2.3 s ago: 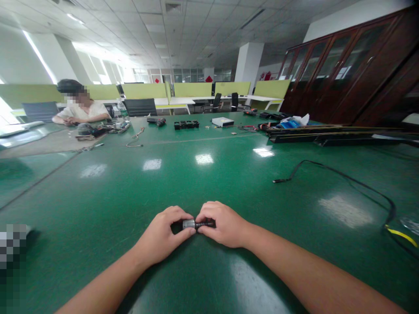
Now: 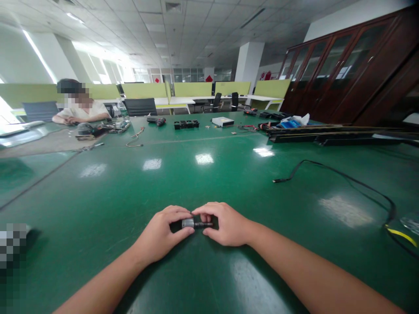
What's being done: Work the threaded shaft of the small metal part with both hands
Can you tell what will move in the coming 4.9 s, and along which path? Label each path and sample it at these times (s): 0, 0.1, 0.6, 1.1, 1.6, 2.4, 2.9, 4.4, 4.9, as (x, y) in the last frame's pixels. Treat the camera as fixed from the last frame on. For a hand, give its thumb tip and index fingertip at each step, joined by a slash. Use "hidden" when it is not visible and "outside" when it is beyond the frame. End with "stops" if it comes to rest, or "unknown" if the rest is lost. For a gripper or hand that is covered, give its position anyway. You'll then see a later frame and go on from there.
right hand: (207, 231)/(192, 218) (207, 230)/(192, 215) (202, 231)/(198, 225) (200, 232)/(197, 228) (200, 231)/(198, 228) (203, 231)/(201, 229) (204, 232)/(203, 229) (218, 224)/(216, 224) (205, 232)/(194, 220)

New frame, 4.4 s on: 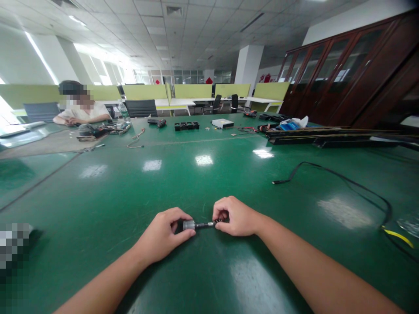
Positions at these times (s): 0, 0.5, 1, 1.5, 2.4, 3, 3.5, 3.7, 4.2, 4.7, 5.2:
right hand: (219, 225)/(217, 225) (206, 232)/(195, 221) (204, 233)/(200, 230) (201, 236)/(197, 231) (201, 234)/(200, 232) (203, 235)/(203, 230) (204, 235)/(207, 231) (207, 235)/(209, 231) (218, 230)/(218, 228) (206, 234)/(195, 222) (204, 232)/(199, 226)

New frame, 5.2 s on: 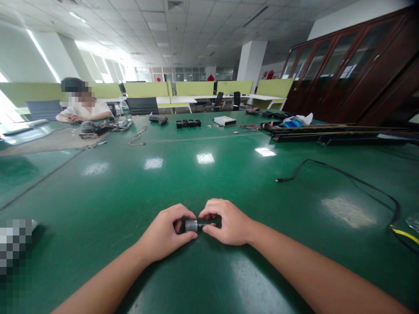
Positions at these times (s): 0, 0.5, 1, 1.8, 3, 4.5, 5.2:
right hand: (206, 229)/(201, 223) (201, 229)/(198, 226) (204, 231)/(201, 227) (208, 231)/(206, 228) (221, 224)/(221, 222) (201, 231)/(198, 224) (204, 229)/(202, 225)

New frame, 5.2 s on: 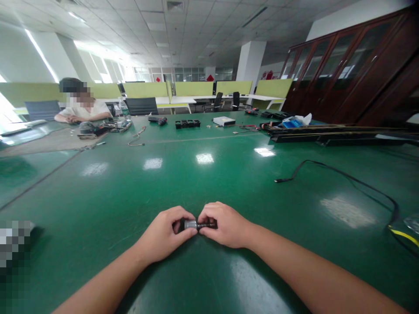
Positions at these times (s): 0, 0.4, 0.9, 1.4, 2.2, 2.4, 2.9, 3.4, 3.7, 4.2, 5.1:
right hand: (203, 231)/(201, 227) (200, 229)/(198, 229) (202, 231)/(200, 229) (204, 231)/(203, 229) (208, 230)/(207, 227) (209, 229)/(207, 226) (214, 225)/(212, 223) (214, 225)/(212, 223) (209, 230)/(195, 214) (207, 231)/(199, 223) (204, 230)/(199, 228)

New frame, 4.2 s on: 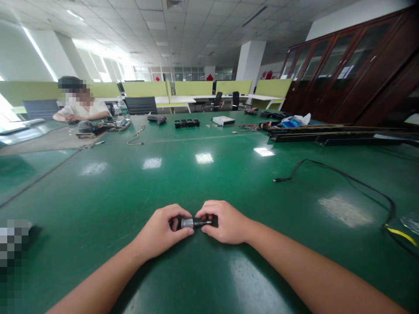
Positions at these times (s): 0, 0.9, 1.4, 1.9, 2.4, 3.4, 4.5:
right hand: (205, 229)/(197, 222) (202, 229)/(197, 226) (206, 230)/(200, 227) (207, 229)/(201, 226) (204, 231)/(202, 226) (215, 223)/(216, 221) (204, 231)/(197, 223)

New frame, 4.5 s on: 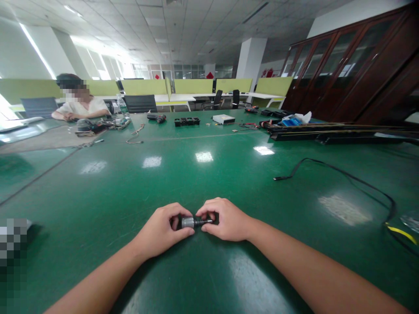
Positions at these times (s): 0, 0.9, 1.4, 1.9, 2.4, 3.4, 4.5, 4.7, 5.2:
right hand: (204, 229)/(198, 221) (200, 230)/(195, 225) (199, 230)/(197, 226) (202, 229)/(199, 226) (205, 228)/(204, 226) (219, 223)/(217, 222) (205, 229)/(199, 226) (203, 230)/(197, 226) (198, 230)/(194, 225)

